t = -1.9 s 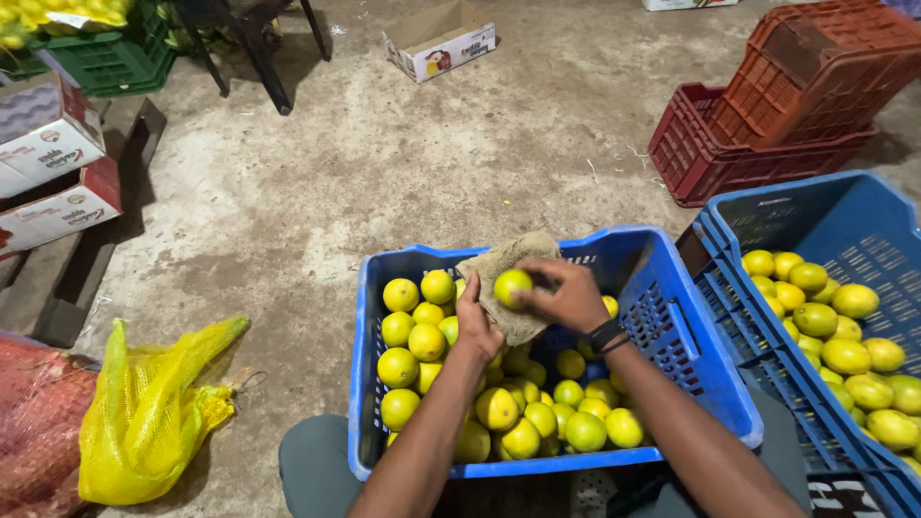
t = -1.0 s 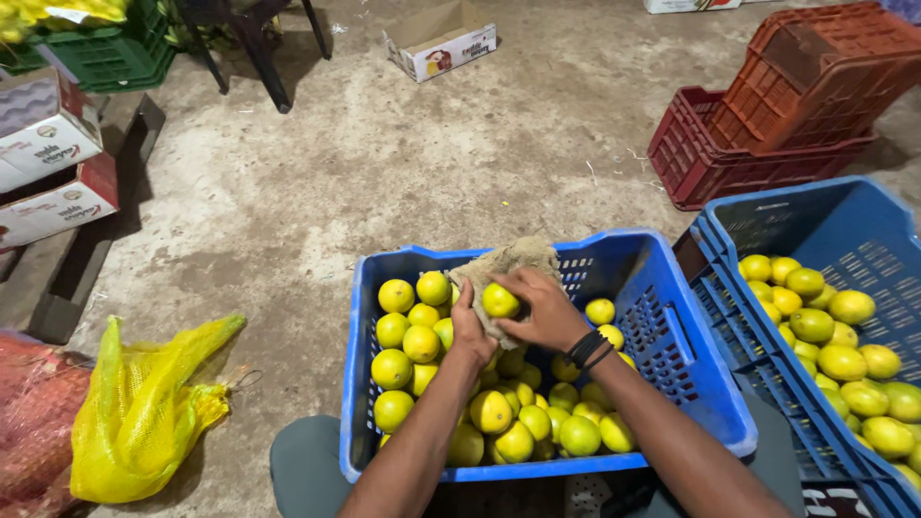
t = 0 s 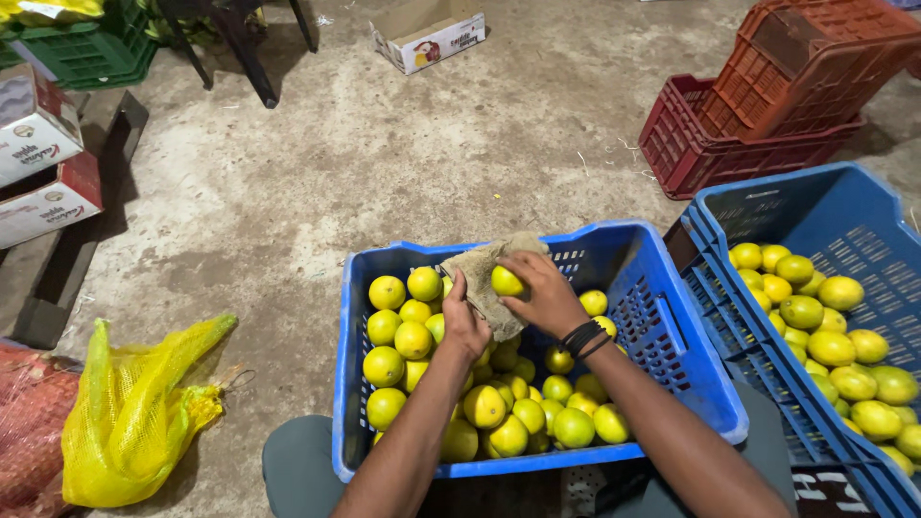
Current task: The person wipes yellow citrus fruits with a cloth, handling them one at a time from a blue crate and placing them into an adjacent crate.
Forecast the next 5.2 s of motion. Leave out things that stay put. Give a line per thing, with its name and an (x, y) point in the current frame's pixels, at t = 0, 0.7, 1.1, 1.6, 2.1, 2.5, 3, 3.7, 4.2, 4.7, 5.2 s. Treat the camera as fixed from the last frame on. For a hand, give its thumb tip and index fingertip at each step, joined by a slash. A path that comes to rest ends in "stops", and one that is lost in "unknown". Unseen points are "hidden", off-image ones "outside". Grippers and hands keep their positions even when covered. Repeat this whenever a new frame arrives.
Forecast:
beige burlap cloth: (489, 279) (495, 278) (493, 277) (497, 273) (491, 270) (486, 269) (484, 274) (487, 273) (505, 295) stops
yellow-green citrus fruit: (508, 279) (499, 290) (493, 300) (494, 295) (490, 297) (485, 286) (490, 283) (486, 292) (503, 308) stops
left hand: (458, 267)/(492, 257) (461, 274)/(494, 264) (456, 269)/(492, 260) (460, 267)/(499, 263) (453, 267)/(499, 265) (445, 268)/(478, 255) (449, 268)/(479, 256) (446, 265)/(475, 257) (476, 278)/(509, 278) (471, 275)/(508, 275) (469, 274)/(501, 272)
right hand: (500, 299)/(498, 257) (500, 292)/(499, 262) (495, 315)/(490, 281) (497, 314)/(491, 276) (493, 319)/(487, 269) (486, 310)/(486, 265) (488, 304)/(491, 262) (487, 297)/(495, 274) (497, 300)/(499, 293) (505, 296)/(512, 295) (503, 313)/(508, 294)

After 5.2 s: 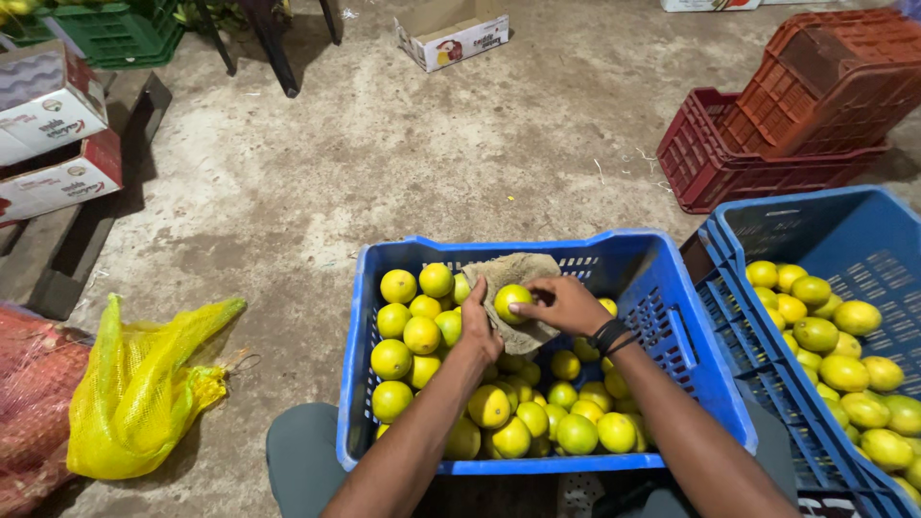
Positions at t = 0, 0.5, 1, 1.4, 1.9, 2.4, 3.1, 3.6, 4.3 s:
yellow-green citrus fruit: (514, 304) (518, 304) (525, 293) (519, 301) (523, 291) (523, 284) (519, 299) (520, 296) (523, 281)
right hand: (514, 314)/(519, 296) (518, 310)/(523, 291) (516, 316)/(527, 272) (516, 323)/(509, 281) (514, 314)/(512, 270) (516, 305)/(517, 263) (520, 316)/(513, 276) (514, 307)/(516, 271) (510, 305)/(522, 262)

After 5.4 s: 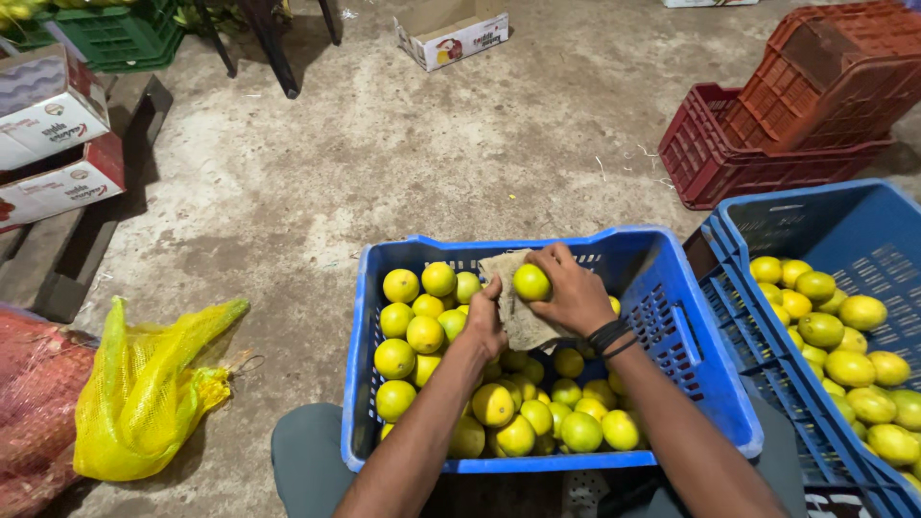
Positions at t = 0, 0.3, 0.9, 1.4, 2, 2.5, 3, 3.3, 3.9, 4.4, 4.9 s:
beige burlap cloth: (514, 299) (518, 297) (521, 286) (516, 280) (518, 283) (516, 283) (510, 279) (505, 278) (506, 282) (509, 280) (506, 275)
yellow-green citrus fruit: (531, 282) (542, 280) (796, 269) stops
yellow citrus fruit: (612, 305) (612, 305) (612, 305) (599, 307) (584, 312) (584, 248) (518, 282) (527, 271) (522, 279) (527, 275) (525, 266)
left hand: (496, 275)/(528, 274) (495, 272)/(529, 270) (491, 264)/(522, 262) (498, 262)/(518, 260) (501, 262)/(519, 264) (492, 266)/(519, 265) (488, 265)/(513, 263) (487, 267)/(511, 261) (487, 270)/(514, 266) (489, 266)/(519, 261) (486, 261)/(516, 251)
right hand: (529, 303)/(532, 262) (537, 303)/(541, 258) (638, 253)/(648, 240) (594, 335)/(602, 294) (574, 330)/(567, 323) (575, 259)/(580, 233) (517, 302)/(515, 264) (514, 289)/(528, 255) (516, 301)/(517, 259) (518, 300)/(521, 259) (520, 292)/(527, 249)

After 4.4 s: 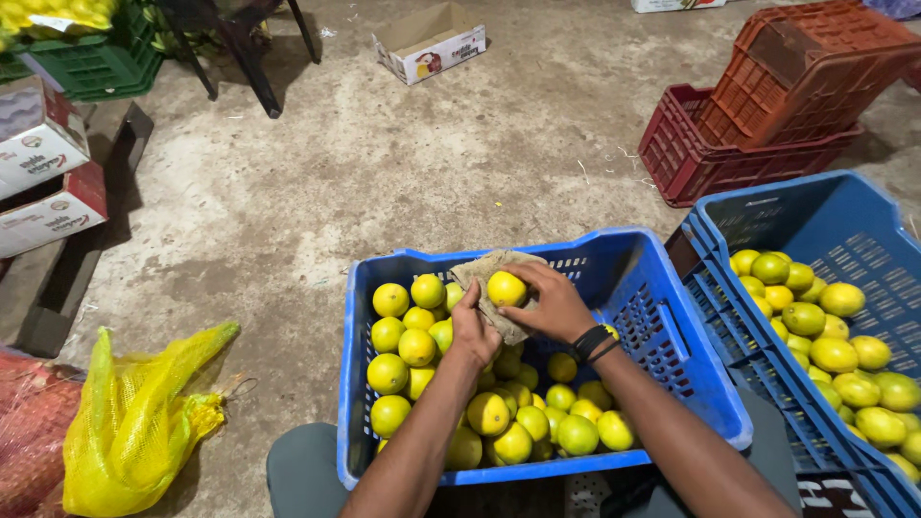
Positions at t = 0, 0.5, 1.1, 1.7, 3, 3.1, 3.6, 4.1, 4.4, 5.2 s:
right hand: (503, 311)/(504, 270) (504, 303)/(509, 261) (504, 312)/(503, 263) (497, 308)/(499, 277) (510, 298)/(504, 264) (509, 297)/(509, 255) (513, 286)/(518, 254) (505, 301)/(509, 255) (504, 316)/(498, 274) (508, 300)/(511, 256)

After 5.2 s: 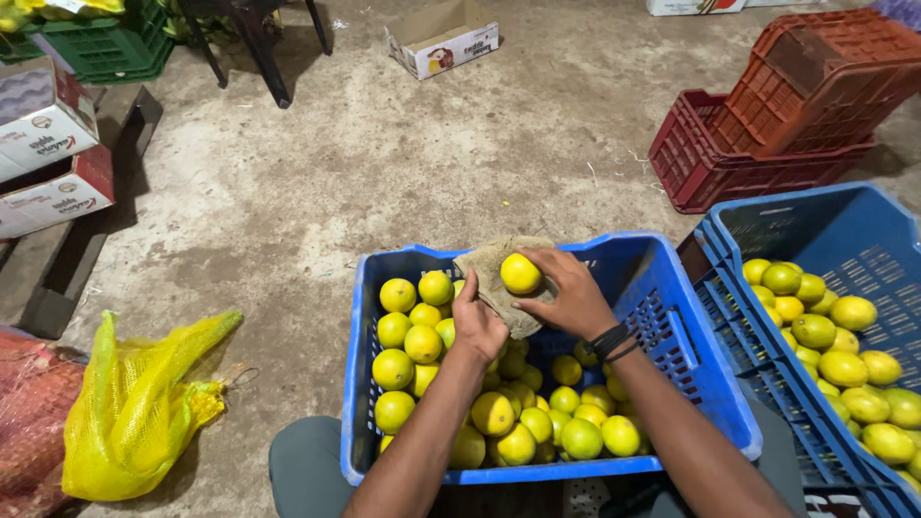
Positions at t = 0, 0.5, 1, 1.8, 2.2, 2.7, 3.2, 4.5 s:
yellow citrus fruit: (521, 273) (519, 274) (521, 274) (510, 291) (513, 293) (520, 285) (523, 296) (523, 284)
right hand: (519, 298)/(525, 253) (515, 299)/(516, 254) (520, 299)/(522, 255) (516, 304)/(514, 266) (515, 304)/(512, 271) (517, 304)/(514, 262) (520, 307)/(515, 271) (527, 280)/(530, 258)

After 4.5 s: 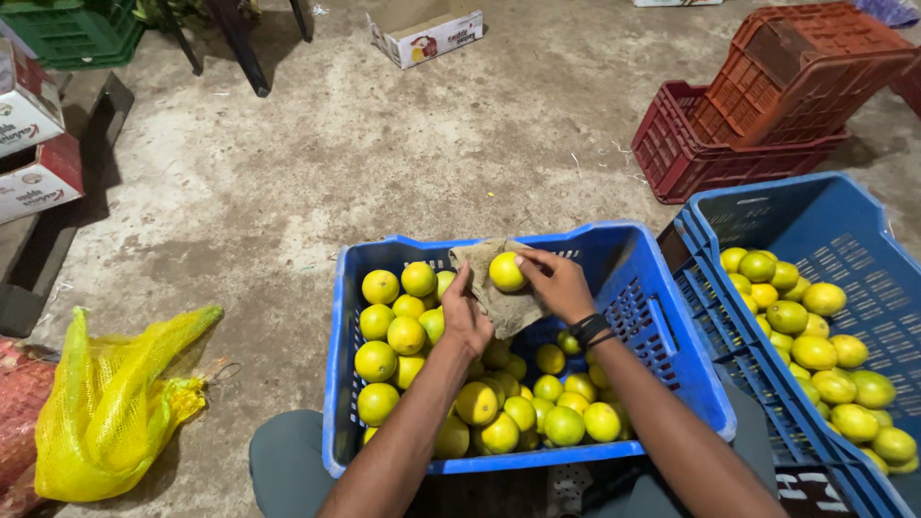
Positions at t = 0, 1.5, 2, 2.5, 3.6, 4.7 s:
yellow citrus fruit: (508, 272) (897, 364) stops
right hand: (513, 268)/(515, 246) (798, 346)/(813, 308) (674, 371)/(672, 345) (645, 386)/(637, 368) (668, 320)/(633, 317) (564, 309)/(564, 284)

